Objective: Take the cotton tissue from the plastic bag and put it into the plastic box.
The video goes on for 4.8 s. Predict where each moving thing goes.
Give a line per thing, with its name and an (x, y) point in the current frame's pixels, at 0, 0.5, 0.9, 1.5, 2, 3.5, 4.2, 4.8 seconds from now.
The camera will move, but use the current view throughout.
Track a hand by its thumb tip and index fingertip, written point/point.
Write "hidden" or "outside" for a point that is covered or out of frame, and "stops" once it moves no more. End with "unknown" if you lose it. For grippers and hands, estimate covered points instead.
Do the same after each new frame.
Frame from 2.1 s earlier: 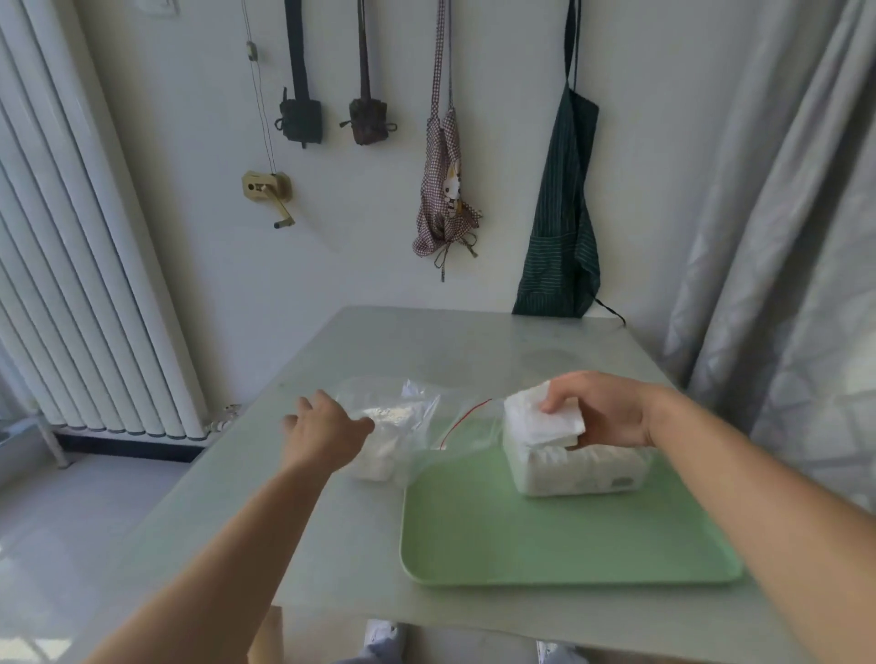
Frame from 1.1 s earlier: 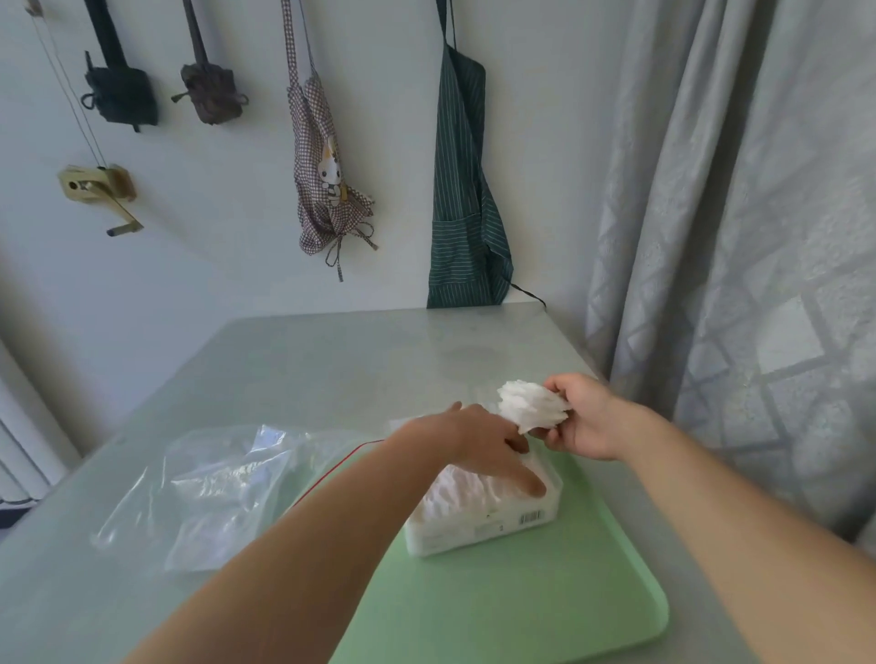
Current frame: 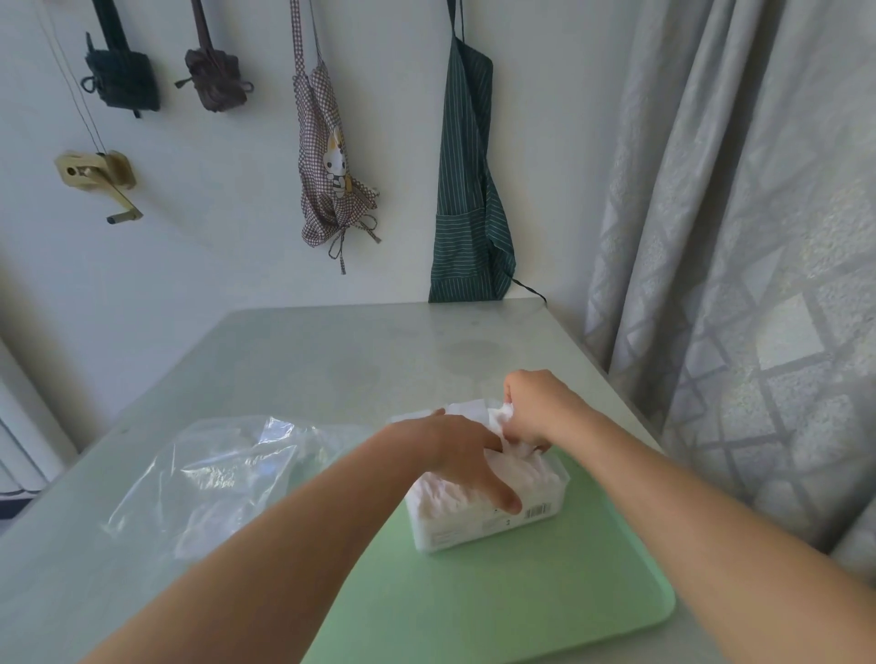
white cotton tissue: (211, 527) (211, 527) (211, 527) (211, 527) (211, 527) (187, 500) (222, 487) (445, 461)
clear plastic zip bag: (226, 479) (226, 479) (226, 479) (226, 479) (226, 479) (222, 467) (248, 470) (238, 462)
plastic box with hinged lid: (487, 494) (485, 496) (484, 498) (483, 499) (471, 488) stops
left hand: (522, 502)/(506, 459) (524, 501)/(507, 460) (525, 506)/(518, 454) (512, 500)/(495, 441) (386, 477)/(391, 438) (135, 575)/(164, 531) (155, 555)/(172, 521) (253, 509)/(219, 498)
right hand: (512, 425)/(517, 413) (511, 431)/(516, 424) (527, 425)/(512, 420) (525, 434)/(510, 448) (438, 453)/(427, 459) (195, 519)/(202, 511) (228, 495)/(219, 493) (444, 452)/(447, 443)

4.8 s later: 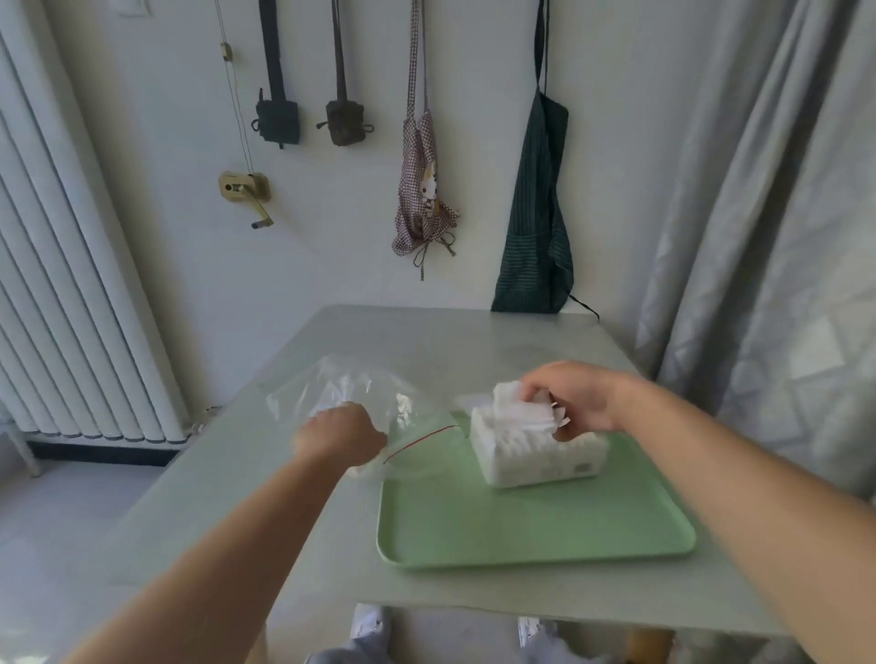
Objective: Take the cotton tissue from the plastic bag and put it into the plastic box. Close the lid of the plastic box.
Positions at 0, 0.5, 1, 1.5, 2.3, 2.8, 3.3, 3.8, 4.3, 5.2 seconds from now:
white cotton tissue: (526, 411) (622, 400) (613, 427) (608, 424) (599, 444) (593, 441) hidden hidden hidden hidden
plastic box with hinged lid: (538, 448) (542, 452) (534, 457) (534, 455) (524, 461) (521, 464) (522, 464) (518, 458) (531, 466) (527, 466)
left hand: (380, 435)/(352, 427) (597, 457)/(603, 420) (606, 472)/(606, 442) (605, 479)/(587, 447) (602, 466)/(586, 442) (602, 478)/(583, 448) (550, 430)/(556, 420) (519, 437)/(499, 430) (514, 437)/(515, 406) (464, 420)/(466, 433)
right hand: (525, 404)/(528, 398) (619, 395)/(614, 395) (598, 421)/(594, 415) (592, 427)/(597, 400) (588, 434)/(588, 408) (596, 426)/(587, 417) (575, 429)/(581, 418) (578, 440)/(590, 442) (552, 435)/(539, 395) (588, 421)/(582, 436)

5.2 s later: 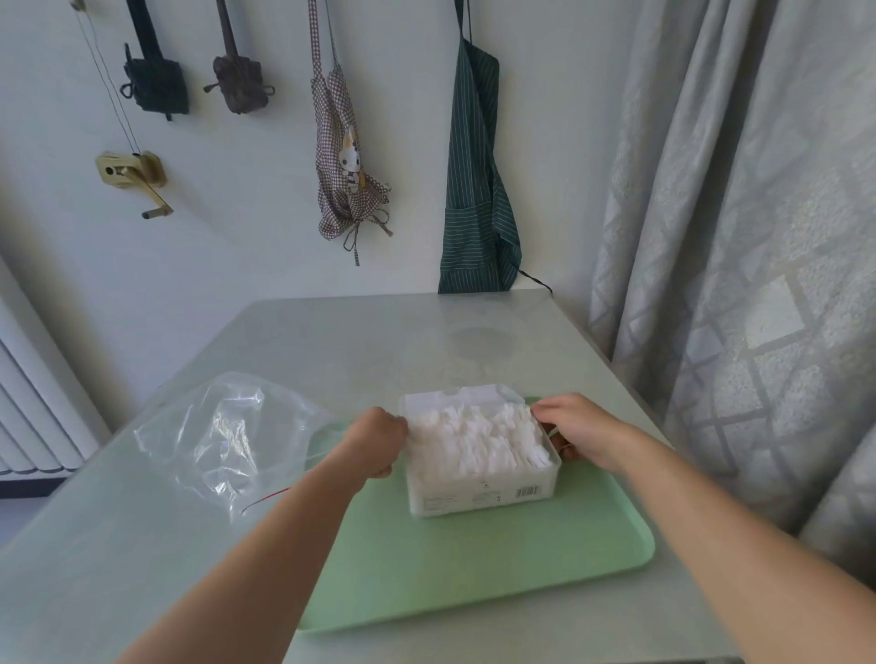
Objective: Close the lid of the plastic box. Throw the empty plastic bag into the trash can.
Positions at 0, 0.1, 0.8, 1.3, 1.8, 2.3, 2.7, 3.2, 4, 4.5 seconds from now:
clear plastic zip bag: (238, 441) (238, 441) (238, 441) (238, 441) (238, 441) (235, 427) (101, 457) outside outside outside
plastic box with hinged lid: (480, 460) (481, 460) (483, 450) (482, 441) (476, 430) (497, 422) (497, 422) (497, 422) hidden hidden
left hand: (391, 428)/(393, 444) (394, 433)/(403, 444) (429, 433)/(421, 410) (435, 474)/(429, 416) (431, 471)/(423, 402) (177, 498)/(218, 480) outside/(38, 483) outside outside outside
right hand: (532, 414)/(526, 432) (530, 414)/(518, 424) (559, 428)/(531, 408) (526, 476)/(527, 408) (504, 475)/(535, 401) (283, 557)/(275, 446) (29, 592)/(103, 462) outside outside outside

